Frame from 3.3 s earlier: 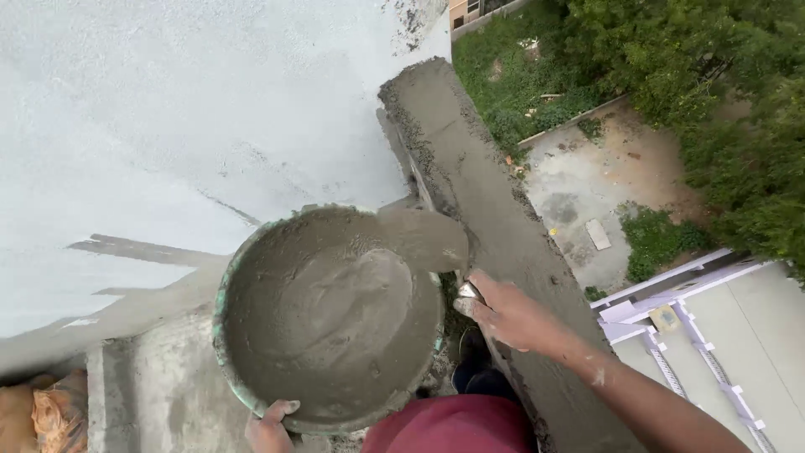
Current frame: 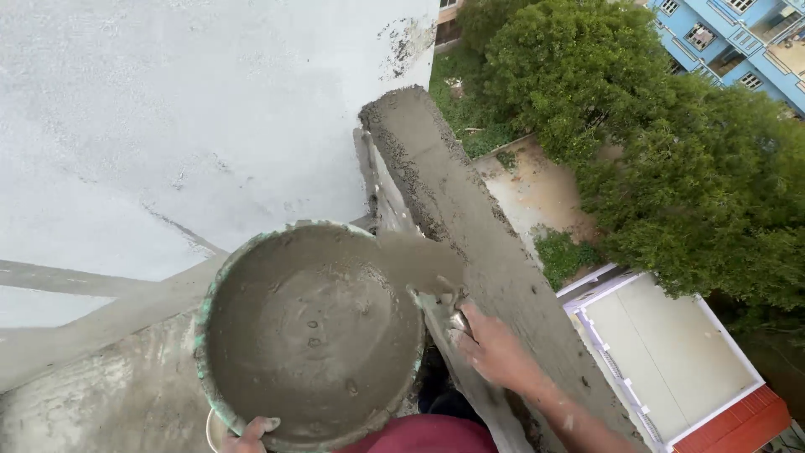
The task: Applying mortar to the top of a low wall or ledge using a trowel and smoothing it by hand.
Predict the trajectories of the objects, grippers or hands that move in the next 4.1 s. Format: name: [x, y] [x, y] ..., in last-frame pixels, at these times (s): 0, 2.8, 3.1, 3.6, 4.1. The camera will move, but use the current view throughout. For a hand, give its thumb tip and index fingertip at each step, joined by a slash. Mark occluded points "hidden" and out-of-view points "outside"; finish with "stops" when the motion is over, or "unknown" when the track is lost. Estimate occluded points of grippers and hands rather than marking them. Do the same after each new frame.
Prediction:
round green mortar pan: [311, 336] [324, 333] [322, 295] [323, 293] [335, 288]
masonry trowel with orange handle: [425, 268] [550, 192] [401, 246] [370, 304] [336, 285]
left hand: [270, 415]/[257, 392] [289, 415]/[278, 401] [281, 378]/[270, 360] [280, 369]/[261, 339] [286, 355]/[274, 331]
right hand: [457, 328]/[462, 313] [554, 257]/[541, 253] [432, 310]/[440, 293] [389, 343]/[394, 343] [357, 340]/[362, 336]

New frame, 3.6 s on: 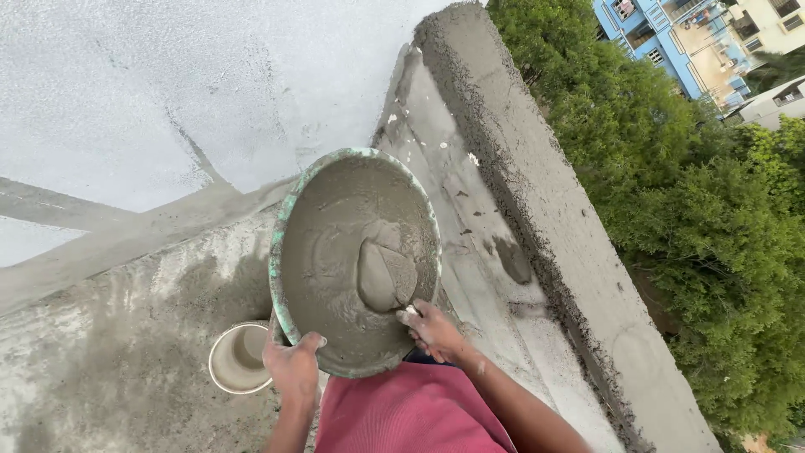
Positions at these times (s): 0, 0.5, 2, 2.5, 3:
round green mortar pan: [356, 262] [365, 257] hidden [316, 290] [333, 275]
masonry trowel with orange handle: [389, 273] [369, 254] [675, 182] [571, 256] [483, 251]
right hand: [408, 310]/[411, 310] [390, 306]/[395, 303] [634, 210]/[645, 197] [632, 339]/[610, 310] [520, 333]/[524, 308]

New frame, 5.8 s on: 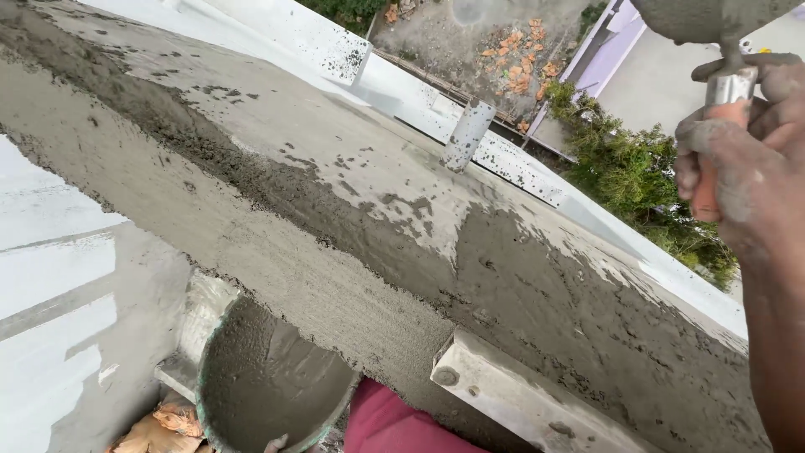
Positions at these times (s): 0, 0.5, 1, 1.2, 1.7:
round green mortar pan: hidden hidden [285, 390] [262, 369] [256, 385]
masonry trowel with orange handle: [727, 25] [433, 237] [345, 286] [280, 345] [316, 344]
right hand: [680, 132]/[702, 86] [526, 315]/[501, 269] [449, 404]/[424, 341] [348, 417]/[351, 385] [353, 370]/[356, 347]

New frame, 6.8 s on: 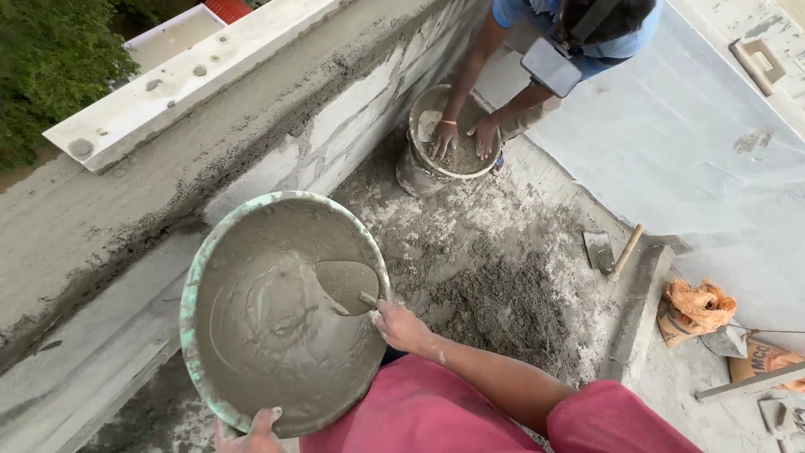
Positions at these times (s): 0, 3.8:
masonry trowel with orange handle: [350, 288] [67, 68]
right hand: [375, 313]/[381, 307] [131, 48]/[130, 56]

